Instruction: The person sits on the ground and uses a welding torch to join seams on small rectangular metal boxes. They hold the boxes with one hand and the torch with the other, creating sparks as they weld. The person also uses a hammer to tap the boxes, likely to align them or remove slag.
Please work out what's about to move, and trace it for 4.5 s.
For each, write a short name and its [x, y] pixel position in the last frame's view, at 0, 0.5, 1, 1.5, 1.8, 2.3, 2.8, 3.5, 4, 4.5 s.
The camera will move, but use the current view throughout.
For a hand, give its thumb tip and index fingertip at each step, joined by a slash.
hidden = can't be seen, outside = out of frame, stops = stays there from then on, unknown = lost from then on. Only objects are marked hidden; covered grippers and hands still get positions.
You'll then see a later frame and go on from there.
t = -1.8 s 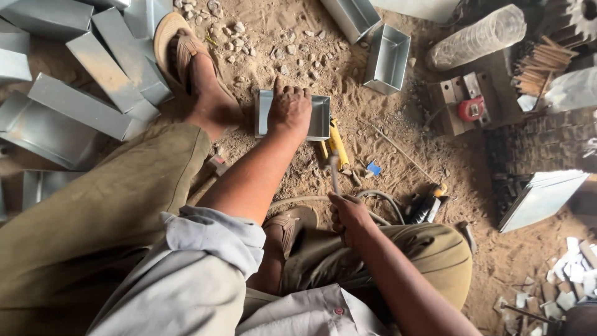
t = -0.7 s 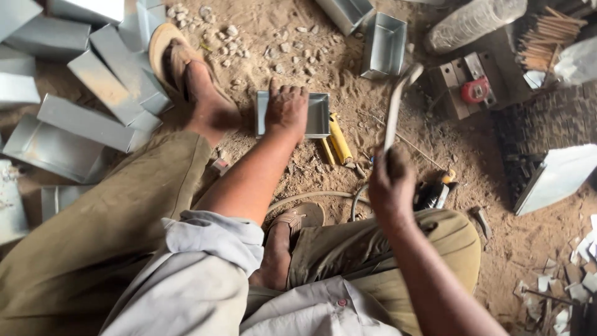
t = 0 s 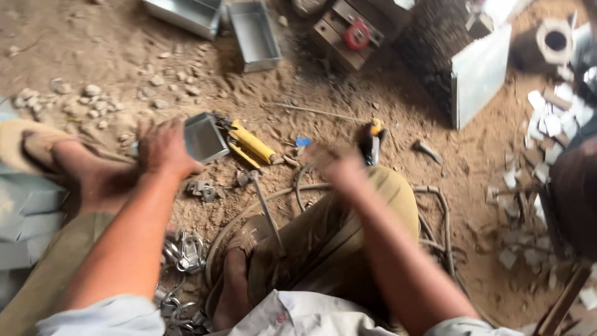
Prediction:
yellow and black welding electrode holder: [372, 143] [379, 141] [401, 125] [366, 160] [341, 169] [338, 169] [334, 168] [338, 168] stops
right hand: [309, 161]/[317, 150] [369, 144]/[380, 152] [394, 137]/[384, 119] [341, 170]/[338, 162] [309, 188]/[324, 171] [307, 193]/[320, 178] [306, 190]/[320, 177] [310, 189]/[323, 177] [308, 189]/[321, 175] [314, 189]/[319, 174]

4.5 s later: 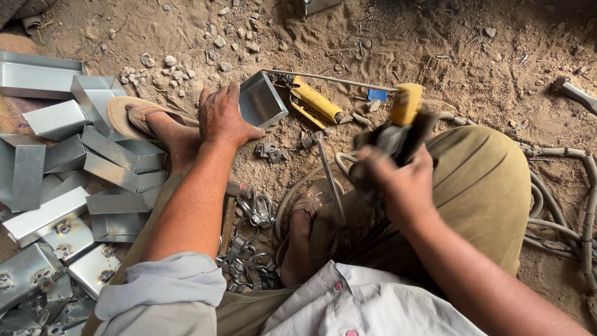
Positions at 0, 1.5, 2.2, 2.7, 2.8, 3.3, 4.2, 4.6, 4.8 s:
small rectangular sheet-metal box: [252, 104] [251, 100] [251, 100] [250, 98] [249, 83] [230, 30] stops
yellow and black welding electrode holder: [396, 129] [392, 129] [384, 130] [423, 113] [428, 110] [416, 115] [449, 158] [448, 169] [448, 168]
left hand: [265, 136]/[233, 81] [262, 130]/[233, 77] [263, 133]/[233, 77] [260, 128]/[228, 72] [250, 113]/[225, 51] [278, 121]/[248, 74] [355, 221]/[342, 224] [351, 208]/[335, 206] [349, 203]/[332, 200]
right hand: [366, 155]/[375, 138] [358, 157]/[384, 125] [350, 159]/[378, 125] [379, 132]/[396, 118] [383, 127]/[397, 115] [378, 130]/[396, 119] [415, 164]/[413, 147] [416, 177]/[410, 155] [415, 176]/[408, 155]

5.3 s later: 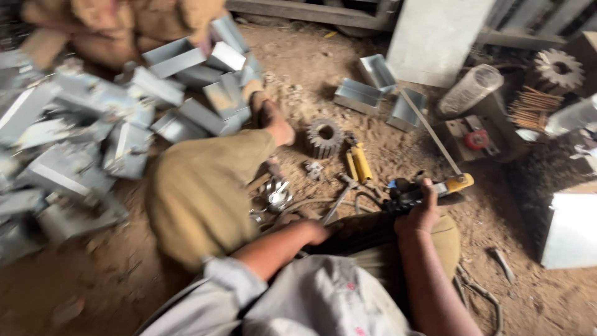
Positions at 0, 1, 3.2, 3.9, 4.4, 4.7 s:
small rectangular sheet-metal box: [202, 117] [202, 117] [202, 117] [202, 117] [202, 117] [231, 134]
yellow and black welding electrode holder: [438, 189] [452, 258] [471, 238] [482, 216] stops
left hand: [344, 229]/[327, 234] [361, 214]/[352, 210] unknown
right hand: [428, 179]/[420, 178] [440, 248]/[444, 260] outside [445, 219]/[454, 208] [443, 213]/[445, 202] [443, 209]/[450, 206]

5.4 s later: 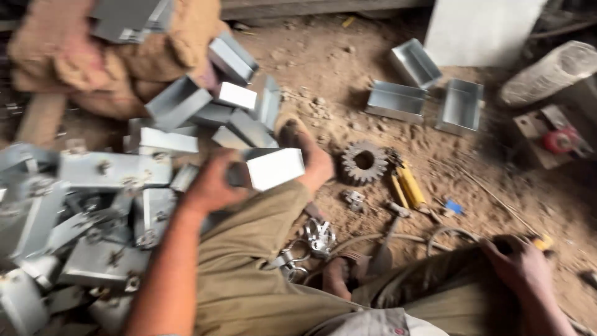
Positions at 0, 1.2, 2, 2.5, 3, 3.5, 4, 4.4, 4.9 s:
small rectangular sheet-metal box: [265, 169] [377, 159] [361, 143] [356, 148] [353, 148] [349, 149] [355, 138] [359, 146] [356, 140]
ball-peen hammer with metal handle: [387, 237] [390, 243] [398, 233] [432, 122] [406, 115] [503, 236] [487, 252] [473, 240] [446, 127]
left hand: [245, 188]/[237, 165] [362, 173]/[365, 172] [367, 147]/[367, 127] [365, 151]/[369, 128] [362, 149]/[368, 128] [385, 144]/[364, 146] [362, 158]/[362, 164] [335, 158]/[339, 159] [359, 146]/[372, 128]
right hand: [482, 243]/[494, 241] [391, 233]/[396, 229] [395, 224]/[393, 237] [433, 143]/[431, 135] [409, 132]/[406, 121] [497, 252]/[491, 241] [483, 256]/[475, 252] [470, 246]/[468, 241] [433, 138]/[434, 125]

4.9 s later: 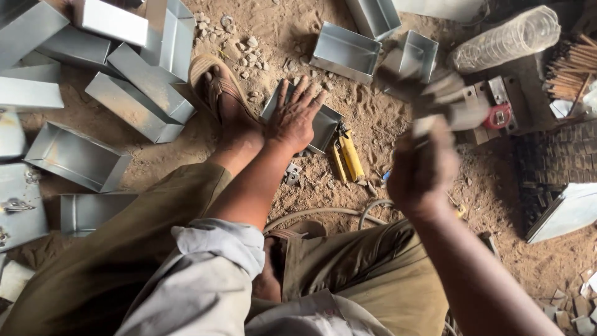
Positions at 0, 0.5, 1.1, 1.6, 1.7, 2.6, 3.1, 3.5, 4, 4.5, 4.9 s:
small rectangular sheet-metal box: [301, 117] [302, 115] [303, 121] [385, 290] [384, 316] [315, 176] [318, 172] [318, 171] [360, 229] [337, 254] [329, 244]
ball-peen hammer with metal handle: [424, 131] [444, 143] [426, 242] [427, 258] [426, 261] [431, 246] [474, 193] [386, 174] [430, 248] [423, 246] [420, 255]
left hand: [305, 112]/[323, 89] [309, 112]/[319, 85] [308, 144]/[305, 139] [345, 316]/[342, 293] outside/[339, 319] [323, 178]/[296, 168] [319, 158]/[315, 160] [318, 161]/[314, 161] [349, 248]/[336, 233] [319, 276]/[301, 264] [311, 260]/[290, 248]
right hand: [404, 140]/[410, 126] [431, 170]/[434, 154] [422, 248]/[416, 243] [422, 262]/[415, 259] [422, 264]/[415, 260] [424, 256]/[420, 247] [438, 211]/[438, 201] [376, 188]/[372, 182] [423, 247]/[419, 246] [417, 246]/[415, 249] [411, 266]/[408, 268]

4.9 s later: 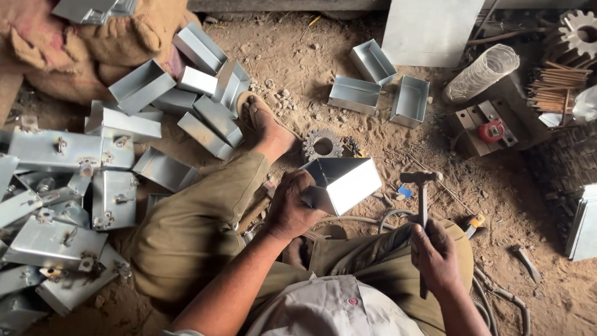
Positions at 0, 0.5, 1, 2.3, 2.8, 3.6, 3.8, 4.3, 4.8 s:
small rectangular sheet-metal box: [340, 185] [330, 180] [319, 181] [340, 169] [311, 188] [349, 216] [343, 220] [332, 252] [331, 259]
ball-peen hammer with metal handle: [423, 217] [520, 300] [451, 184] [409, 226] [403, 222] [381, 199] [378, 204] [354, 220] [351, 224]
left hand: [328, 199]/[313, 186] [334, 207]/[325, 187] [319, 167]/[316, 174] [326, 186]/[316, 180] [287, 176]/[309, 169] [319, 223]/[328, 249] [321, 240]/[305, 216] [323, 280]/[340, 207] [322, 283]/[340, 219]
right hand: [417, 228]/[415, 231] [440, 250]/[437, 234] [427, 203]/[422, 196] [399, 225]/[396, 232] [390, 224]/[386, 221] [366, 214]/[362, 208] [366, 216]/[362, 216] [349, 245]/[338, 239] [348, 254]/[338, 250]

